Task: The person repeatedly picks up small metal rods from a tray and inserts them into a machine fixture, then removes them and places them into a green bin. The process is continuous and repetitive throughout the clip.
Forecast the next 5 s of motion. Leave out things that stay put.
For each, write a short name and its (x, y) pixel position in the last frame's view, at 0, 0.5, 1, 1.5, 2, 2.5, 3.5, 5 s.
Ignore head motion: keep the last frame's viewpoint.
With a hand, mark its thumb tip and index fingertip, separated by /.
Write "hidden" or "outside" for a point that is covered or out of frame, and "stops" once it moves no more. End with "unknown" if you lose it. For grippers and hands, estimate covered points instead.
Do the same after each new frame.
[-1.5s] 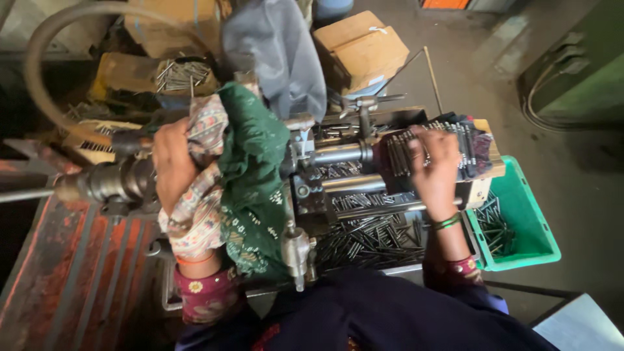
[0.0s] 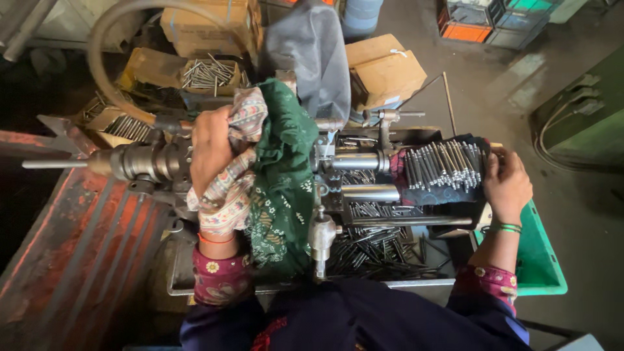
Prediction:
small metal rod: hidden (510, 153) (414, 158) (348, 157) (343, 161) stops
right hand: (490, 154)/(494, 153) (511, 155)/(513, 146) (418, 154)/(410, 145) (352, 158)/(345, 158) (349, 164)/(342, 158) stops

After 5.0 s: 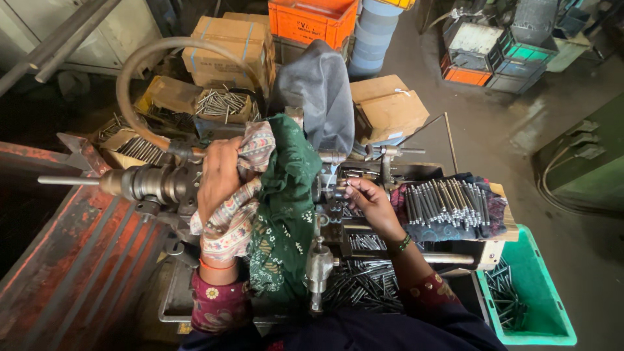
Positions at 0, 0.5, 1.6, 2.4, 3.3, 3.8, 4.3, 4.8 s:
small metal rod: (342, 187) (341, 188) (341, 188) (341, 191) (330, 191) (329, 190) (345, 189) (332, 190)
right hand: (349, 191)/(344, 185) (349, 192)/(344, 186) (347, 192)/(342, 188) (348, 193)/(344, 190) (334, 193)/(335, 194) (339, 190)/(339, 191) (365, 186)/(357, 182) (347, 194)/(332, 190)

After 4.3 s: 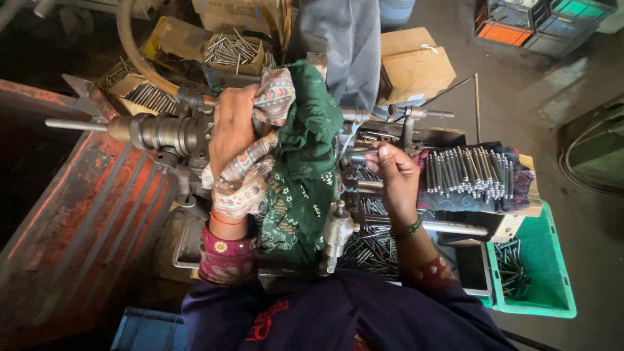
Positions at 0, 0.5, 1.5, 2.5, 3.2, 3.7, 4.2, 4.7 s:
small metal rod: (364, 152) (349, 153) (344, 156) (344, 155) (344, 151) hidden hidden hidden
right hand: (386, 151)/(378, 145) (366, 159)/(350, 153) (364, 181)/(351, 153) (364, 181)/(351, 153) (365, 179)/(363, 146) (428, 162)/(432, 154) (428, 160)/(439, 160) (429, 161)/(438, 160)

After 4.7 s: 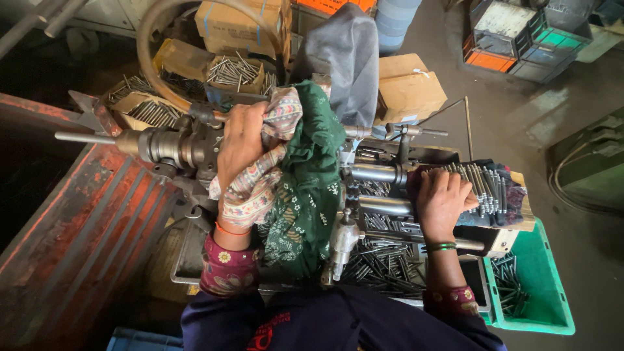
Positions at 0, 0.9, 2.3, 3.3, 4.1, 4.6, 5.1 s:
small metal rod: hidden (404, 170) (380, 167) stops
right hand: (426, 175)/(435, 174) (405, 170)/(413, 172) (370, 168)/(369, 163) stops

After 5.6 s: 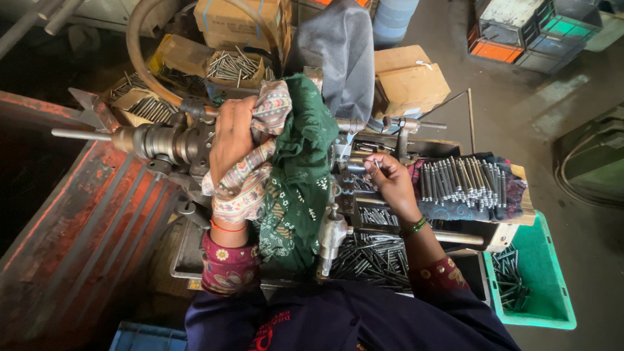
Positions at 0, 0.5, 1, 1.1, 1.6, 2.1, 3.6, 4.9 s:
small metal rod: (375, 164) (375, 164) (375, 164) (375, 164) (377, 163) (375, 163) (353, 163) (368, 167)
right hand: (366, 166)/(365, 162) (366, 165)/(365, 161) (366, 166)/(364, 161) (366, 166)/(364, 161) (367, 166)/(365, 161) (370, 168)/(367, 153) (359, 163)/(358, 166) (392, 164)/(383, 161)

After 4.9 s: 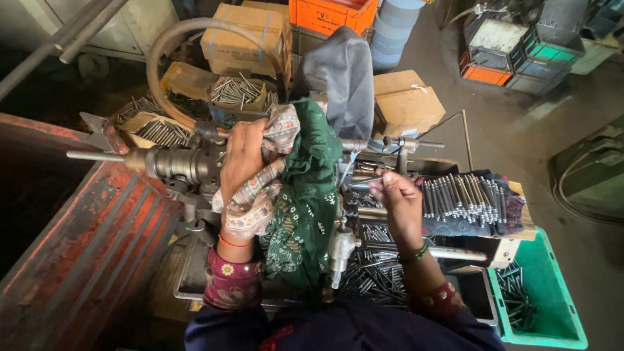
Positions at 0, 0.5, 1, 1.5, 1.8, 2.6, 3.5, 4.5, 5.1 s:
small metal rod: (368, 181) (358, 180) (354, 180) (343, 178) (343, 177) (343, 175) (344, 175) hidden hidden
left hand: (281, 158)/(267, 122) (281, 159)/(269, 122) (282, 157)/(269, 119) (282, 156)/(267, 118) (282, 154)/(267, 117) (282, 153)/(268, 117) (290, 146)/(268, 112) (284, 153)/(268, 115) (280, 156)/(267, 118)
right hand: (390, 179)/(382, 176) (376, 182)/(368, 177) (367, 195)/(369, 173) (367, 200)/(350, 179) (366, 200)/(350, 175) (364, 201)/(350, 177) (364, 198)/(351, 176) (381, 188)/(384, 168) (416, 188)/(422, 178)

